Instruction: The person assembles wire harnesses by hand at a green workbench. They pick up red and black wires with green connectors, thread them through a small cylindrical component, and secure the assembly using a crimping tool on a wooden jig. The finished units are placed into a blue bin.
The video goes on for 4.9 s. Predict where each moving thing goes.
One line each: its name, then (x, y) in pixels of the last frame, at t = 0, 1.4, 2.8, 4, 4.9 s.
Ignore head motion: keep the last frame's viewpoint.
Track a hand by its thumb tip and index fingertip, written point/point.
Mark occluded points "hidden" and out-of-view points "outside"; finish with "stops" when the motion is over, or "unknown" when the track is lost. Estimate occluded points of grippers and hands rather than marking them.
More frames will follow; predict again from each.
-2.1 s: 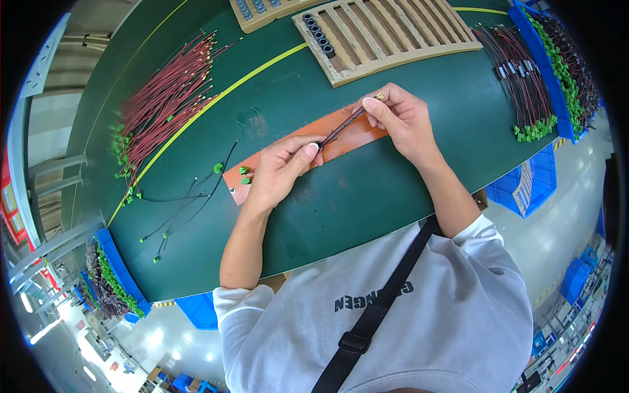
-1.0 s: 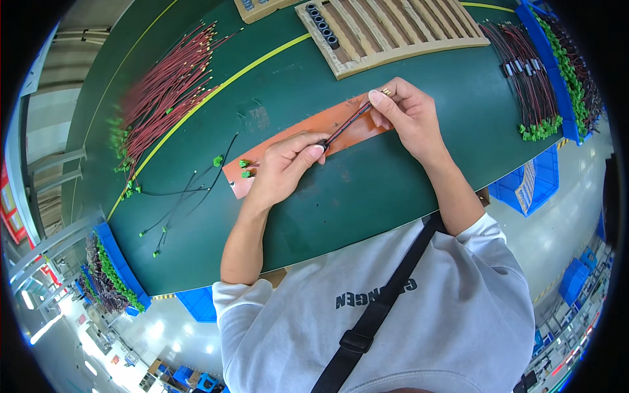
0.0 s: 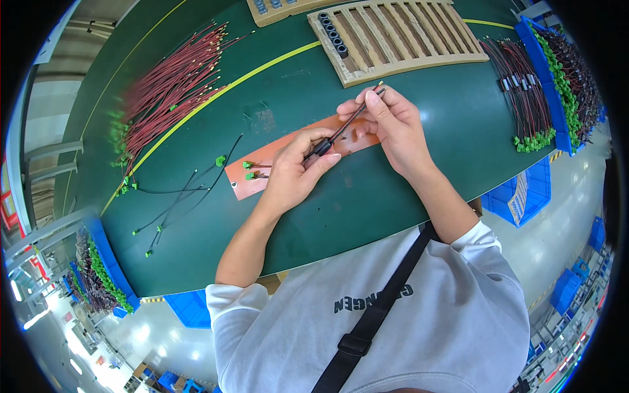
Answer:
red and black wire harness with ferrite core: (321, 147) (322, 142) (327, 131) (321, 123) (322, 136)
left hand: (335, 155)/(331, 132) (325, 150)/(327, 137) (319, 144)/(315, 137) (311, 137)/(309, 131) (310, 145)/(308, 138)
right hand: (372, 91)/(354, 95) (373, 84)/(357, 93) (387, 82)/(377, 81) (331, 115)/(323, 101) (329, 126)/(322, 126)

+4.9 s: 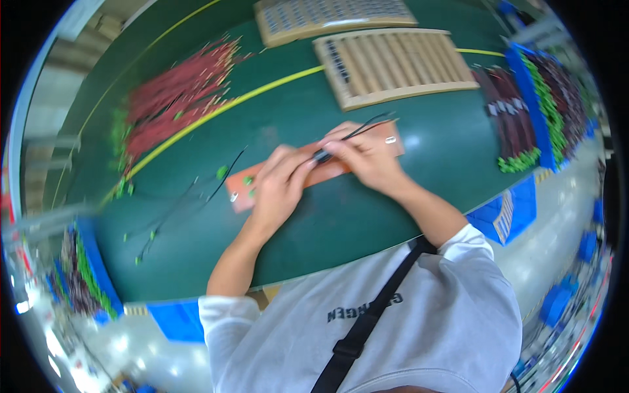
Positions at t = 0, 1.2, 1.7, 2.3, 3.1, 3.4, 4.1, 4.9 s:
red and black wire harness with ferrite core: (321, 155) (432, 157) (533, 103) hidden hidden hidden hidden hidden
red and black wire pair with green connectors: hidden hidden hidden hidden hidden hidden (154, 111) (71, 168)
dark cylindrical ferrite core: (346, 79) (346, 79) (346, 79) (346, 79) (346, 79) (346, 79) (346, 79) (358, 71)
left hand: (310, 163)/(309, 156) (351, 203)/(354, 199) (351, 203)/(352, 200) (358, 205)/(358, 201) (170, 205)/(174, 193) (150, 181)/(152, 171) (167, 105)/(168, 102) (54, 173)/(53, 166)
right hand: (328, 146)/(322, 146) (447, 140)/(428, 129) (529, 101)/(531, 91) (464, 73)/(464, 65) (358, 60)/(361, 60) (356, 64)/(360, 63) (346, 73)/(355, 69) (346, 72)/(355, 69)

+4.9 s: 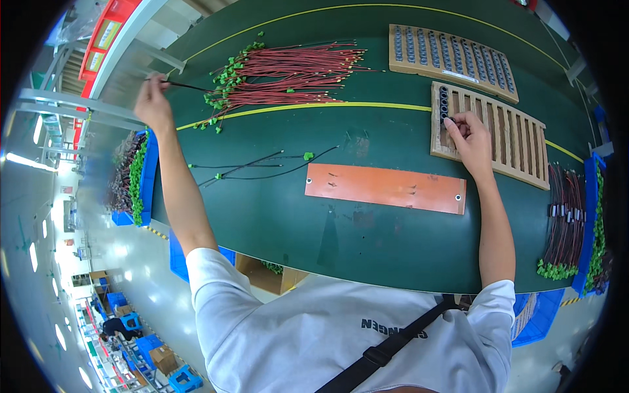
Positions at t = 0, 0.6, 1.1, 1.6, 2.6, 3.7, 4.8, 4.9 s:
red and black wire pair with green connectors: (172, 84) (350, 145) (368, 169) (370, 175) (368, 187) (393, 183) (388, 176) (388, 176)
dark cylindrical ferrite core: (456, 125) (447, 138) (446, 163) (450, 162) (396, 190) (358, 186) (357, 181) (357, 181)
left hand: (154, 80)/(155, 74) (348, 146)/(350, 141) (371, 173)/(372, 167) (373, 179)/(374, 174) (383, 191)/(386, 183) (320, 188)/(326, 174) (330, 186)/(327, 175) (334, 193)/(332, 181)
right hand: (446, 122)/(454, 122) (454, 141)/(451, 129) (458, 167)/(455, 153) (464, 165)/(458, 152) (419, 185)/(401, 170) (376, 177)/(358, 177) (369, 176)/(359, 174) (369, 176)/(359, 174)

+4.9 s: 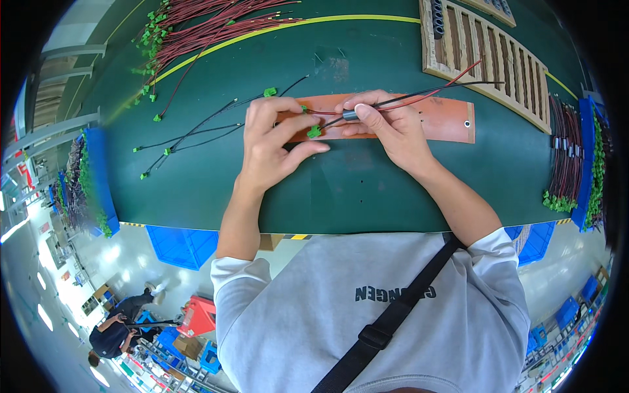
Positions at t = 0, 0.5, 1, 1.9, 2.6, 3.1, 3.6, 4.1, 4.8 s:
red and black wire pair with green connectors: (385, 103) (378, 115) (373, 109) (317, 107) (333, 97) (336, 98) (339, 104) (337, 100) (343, 119)
dark cylindrical ferrite core: (351, 115) (345, 120) (349, 122) (350, 129) (356, 115) (356, 111) (354, 114) (350, 114) (358, 115)
left hand: (316, 134)/(311, 119) (302, 127)/(301, 111) (308, 128)/(304, 96) (209, 84)/(215, 62) (330, 124)/(323, 119) (339, 127)/(333, 127) (346, 130)/(340, 130) (349, 129)/(341, 125) (352, 123)/(351, 110)
right hand: (362, 106)/(346, 104) (356, 116)/(341, 109) (349, 115)/(339, 117) (340, 131)/(342, 129) (352, 97)/(352, 103) (355, 92)/(353, 100) (350, 99)/(352, 99) (356, 107)/(352, 100) (370, 114)/(370, 108)

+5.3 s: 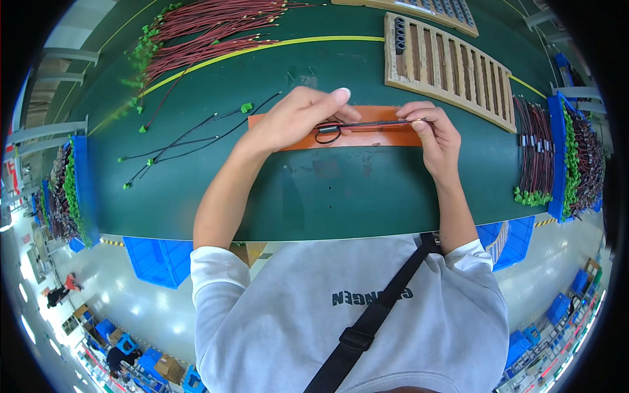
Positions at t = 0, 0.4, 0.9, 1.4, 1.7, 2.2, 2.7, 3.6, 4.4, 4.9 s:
red and black wire pair with green connectors: (339, 128) (348, 124) (342, 124) (340, 125) (340, 125) (336, 132) (335, 130) (362, 126) (375, 120) (370, 128)
dark cylindrical ferrite core: (328, 129) (338, 125) (328, 122) (329, 124) (330, 125) (332, 133) (335, 130) (368, 126) (365, 128) (363, 129)
left hand: (350, 106)/(353, 116) (364, 128)/(366, 128) (355, 123)/(359, 125) (356, 128)/(359, 128) (358, 129)/(360, 129) (318, 136)/(321, 122) (329, 136)/(328, 127) (370, 128)/(377, 109) (411, 123)/(403, 130) (405, 126)/(397, 131)
right hand: (412, 118)/(408, 115) (390, 121)/(390, 121) (393, 116)/(389, 117) (394, 116)/(390, 117) (392, 116)/(389, 116) (394, 121)/(397, 122) (386, 127)/(396, 132) (418, 121)/(426, 130) (415, 113)/(421, 125) (412, 116)/(420, 128)

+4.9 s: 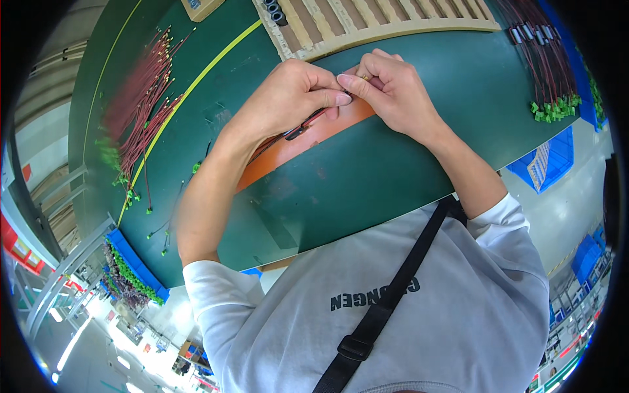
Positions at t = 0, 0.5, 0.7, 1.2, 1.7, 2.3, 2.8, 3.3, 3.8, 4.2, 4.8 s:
red and black wire pair with green connectors: (303, 126) (290, 126) (290, 127) (290, 125) (290, 128) (290, 131) (300, 142) (303, 142) (295, 136) (268, 163) (533, 52)
dark cylindrical ferrite core: (295, 132) (289, 127) (287, 129) (287, 128) (287, 129) (289, 132) (300, 142) (303, 142) (293, 138) (266, 164) (533, 52)
left hand: (343, 97)/(338, 107) (301, 137)/(295, 114) (296, 139)/(294, 117) (294, 137)/(296, 114) (294, 136)/(298, 117) (300, 138)/(296, 115) (302, 152)/(303, 128) (303, 152)/(303, 131) (290, 147)/(289, 139) (267, 168)/(264, 165) (341, 195)/(337, 175)
right hand: (342, 83)/(365, 88) (341, 79)/(365, 82) (341, 79)/(364, 84) (343, 77)/(371, 87) (344, 84)/(372, 91) (347, 85)/(377, 92) (346, 78)/(372, 88) (348, 85)/(373, 91) (341, 89)/(365, 96) (300, 159)/(281, 130) (536, 53)/(507, 21)

